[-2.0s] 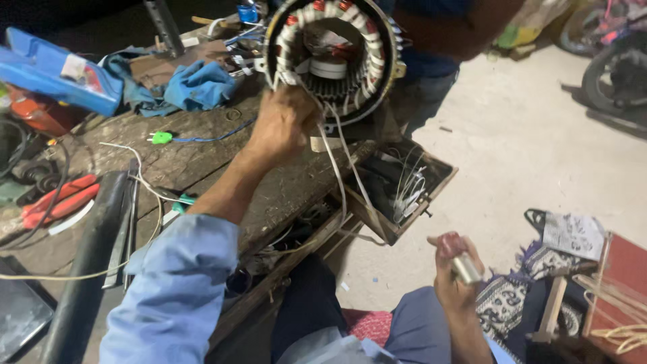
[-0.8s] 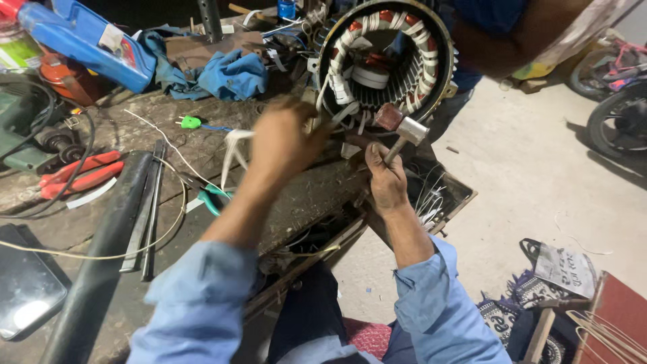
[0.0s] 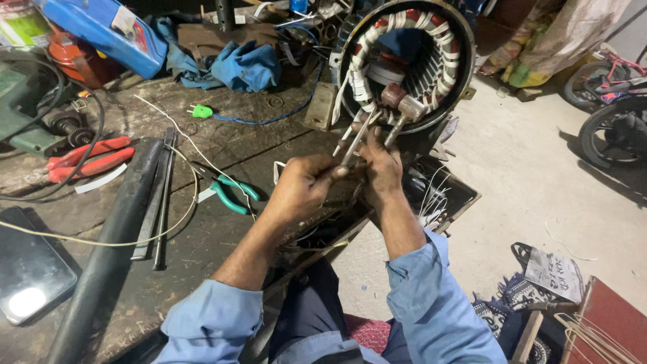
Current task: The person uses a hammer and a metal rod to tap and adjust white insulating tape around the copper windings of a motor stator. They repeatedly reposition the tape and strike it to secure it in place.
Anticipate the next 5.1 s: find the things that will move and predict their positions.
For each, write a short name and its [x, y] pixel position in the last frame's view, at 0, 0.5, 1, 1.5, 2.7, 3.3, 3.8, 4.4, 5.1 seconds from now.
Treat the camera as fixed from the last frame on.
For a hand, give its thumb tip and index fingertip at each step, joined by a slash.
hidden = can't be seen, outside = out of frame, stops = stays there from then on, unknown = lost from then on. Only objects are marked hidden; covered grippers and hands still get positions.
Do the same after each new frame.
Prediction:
red-faced metal hammer: [393, 134] [396, 124] [409, 139] [434, 128] [405, 137] [415, 143] [449, 200] [495, 237] [462, 237]
long white insulating tape: [352, 144] [333, 162] [344, 174] [322, 154] [339, 160] [333, 177] [394, 252] [410, 248] [391, 253]
left hand: [348, 170]/[343, 171] [330, 106]/[339, 128] [345, 159]/[337, 178] [343, 167]/[336, 184] [331, 164]/[330, 184] [378, 231]/[371, 230] [394, 154]/[398, 157] [377, 97]/[372, 95] [366, 143]/[368, 100]
right hand: [376, 131]/[361, 123] [377, 135]/[368, 133] [392, 144]/[385, 147] [431, 137]/[414, 149] [408, 137]/[401, 155] [401, 152]/[405, 155] [427, 209]/[428, 214] [469, 244]/[468, 250] [441, 242]/[442, 248]

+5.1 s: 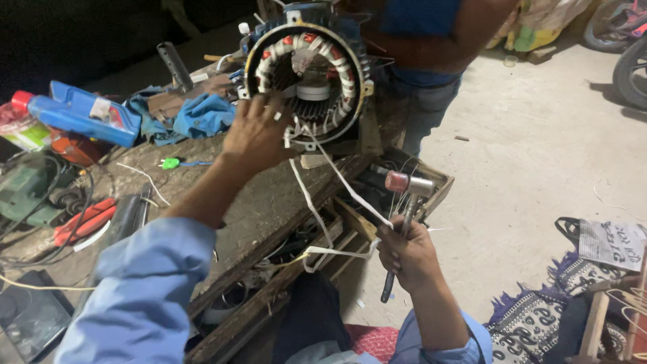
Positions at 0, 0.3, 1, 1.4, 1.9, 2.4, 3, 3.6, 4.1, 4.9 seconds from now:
red-faced metal hammer: [406, 220] [402, 218] [325, 203] [316, 235] [308, 155] [311, 149] [311, 145] [325, 150] [333, 148] [350, 88]
long white insulating tape: [339, 250] [326, 249] [198, 147] [210, 163] [144, 206] [185, 198] [181, 200] [169, 201] [163, 194] [179, 192]
left hand: [296, 155]/[287, 117] [304, 141]/[300, 136] [143, 166]/[109, 146] [283, 117]/[281, 113] [61, 207]/[58, 209] [273, 148]/[262, 134] [266, 144]/[277, 166] [235, 125]/[253, 150] [228, 125]/[246, 153] [242, 131]/[251, 158]
right hand: [386, 230]/[389, 235] [381, 232]/[385, 235] [303, 217]/[302, 185] [305, 257]/[299, 236] [290, 173]/[297, 147] [289, 165]/[295, 136] [295, 159]/[295, 132] [323, 151]/[322, 155] [330, 149]/[335, 159] [357, 99]/[341, 121]

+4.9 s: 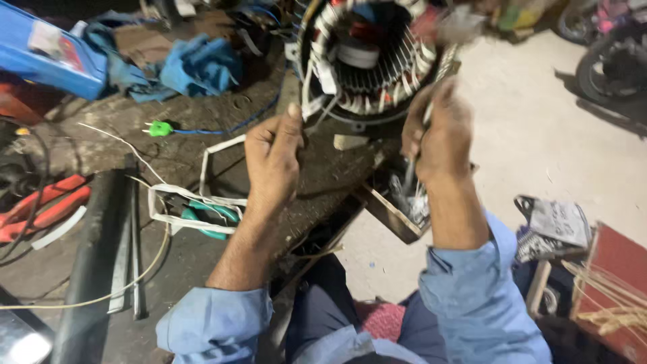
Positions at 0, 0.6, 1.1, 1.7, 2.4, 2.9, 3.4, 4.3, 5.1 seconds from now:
red-faced metal hammer: [437, 76] [380, 126] [412, 117] [382, 147] [431, 174] [408, 172] [408, 156] [366, 138] [358, 122]
long white insulating tape: [202, 197] [206, 204] [222, 210] [238, 217] [336, 219] [288, 198] [192, 173] [284, 166] [252, 175]
left hand: [292, 117]/[297, 153] [300, 119]/[295, 160] [362, 178]/[338, 187] [399, 246]/[385, 233] [341, 93]/[336, 88] [315, 182]/[292, 163] outside [283, 182]/[274, 189] [222, 173]/[249, 196]
right hand: [444, 91]/[415, 115] [390, 131]/[384, 143] [407, 132]/[392, 144] [361, 158]/[359, 156] [406, 184]/[407, 192] [383, 187]/[386, 191] [380, 168]/[370, 162] [344, 152]/[337, 124] [327, 146]/[340, 101]

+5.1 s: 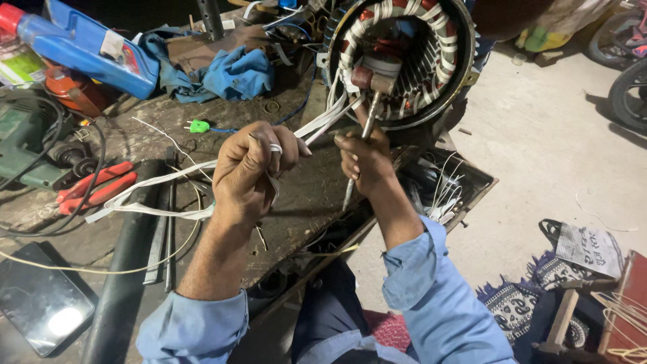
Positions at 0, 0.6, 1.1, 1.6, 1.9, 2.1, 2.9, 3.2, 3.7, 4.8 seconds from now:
red-faced metal hammer: [369, 121] [385, 139] [397, 144] [388, 125] [386, 136] [381, 127] [388, 124] [500, 114] [382, 127] [396, 129]
long white insulating tape: [273, 150] [268, 148] [246, 145] [238, 147] [237, 159] [240, 152] [243, 158] [242, 163] [244, 165] [241, 172]
left hand: [250, 143]/[270, 169] [224, 154]/[244, 188] [196, 147]/[223, 193] [176, 132]/[203, 179] [162, 129]/[187, 165] [187, 151]/[208, 184] [205, 181]/[217, 211] [203, 177]/[214, 208] [215, 182]/[223, 215] [256, 213]/[261, 232]
right hand: [340, 141]/[354, 103] [379, 149]/[362, 142] [390, 149]/[383, 158] [386, 134]/[380, 148] [383, 151]/[382, 155] [386, 136]/[380, 142] [407, 121]/[395, 136] [471, 131]/[439, 134] [377, 126]/[369, 152] [395, 130]/[379, 153]

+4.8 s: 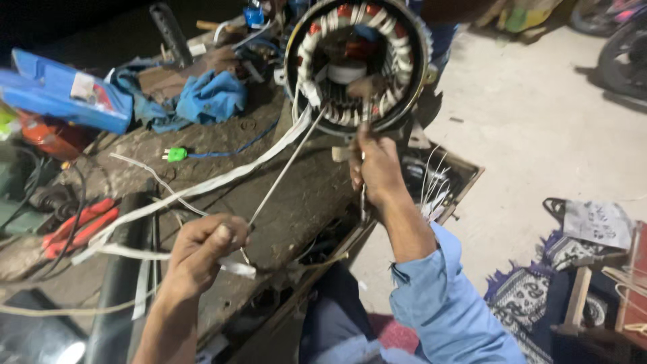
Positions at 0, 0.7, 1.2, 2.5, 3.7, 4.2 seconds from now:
red-faced metal hammer: [365, 121] [390, 157] [391, 163] [376, 137] [328, 109] [375, 142]
long white insulating tape: [207, 187] [318, 257] [319, 262] [158, 150] [195, 175] [180, 175]
left hand: [227, 226]/[238, 244] [317, 95]/[313, 96] [309, 104]/[303, 103] [65, 187]/[38, 187] [171, 184]/[199, 194] [85, 170]/[144, 193]
right hand: [363, 123]/[352, 148] [363, 171]/[363, 178] [365, 175]/[362, 180] [345, 152]/[339, 152] [296, 127]/[308, 98] [356, 152]/[338, 145]

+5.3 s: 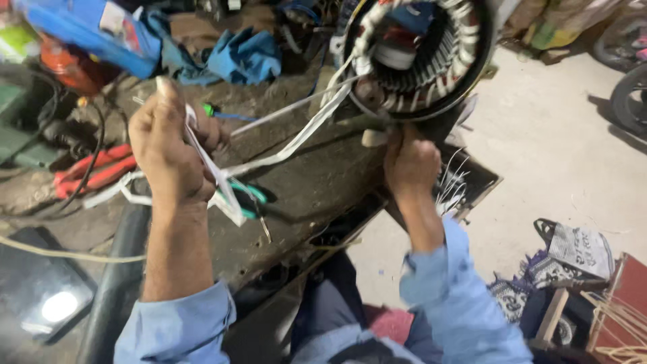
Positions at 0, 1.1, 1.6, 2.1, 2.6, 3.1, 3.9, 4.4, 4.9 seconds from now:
red-faced metal hammer: [386, 119] [453, 144] [402, 149] [429, 137] [496, 140] [398, 143] [409, 146] [428, 127] [432, 129]
long white insulating tape: [231, 174] [250, 183] [297, 165] [294, 158] [290, 157] [287, 158] [269, 177] [235, 197] [234, 166]
left hand: [159, 85]/[187, 120] [326, 65]/[330, 94] [334, 70]/[331, 101] [330, 72]/[323, 102] [327, 72]/[320, 102] [327, 69]/[321, 99] [372, 226]/[375, 224] [357, 170]/[335, 162] [357, 206]/[345, 201]
right hand: [395, 132]/[398, 132] [428, 178]/[407, 189] [407, 172]/[390, 193] [433, 171]/[411, 187] [448, 178]/[421, 187] [403, 171]/[391, 196] [379, 169]/[374, 169] [428, 156]/[419, 163] [446, 147]/[445, 118]

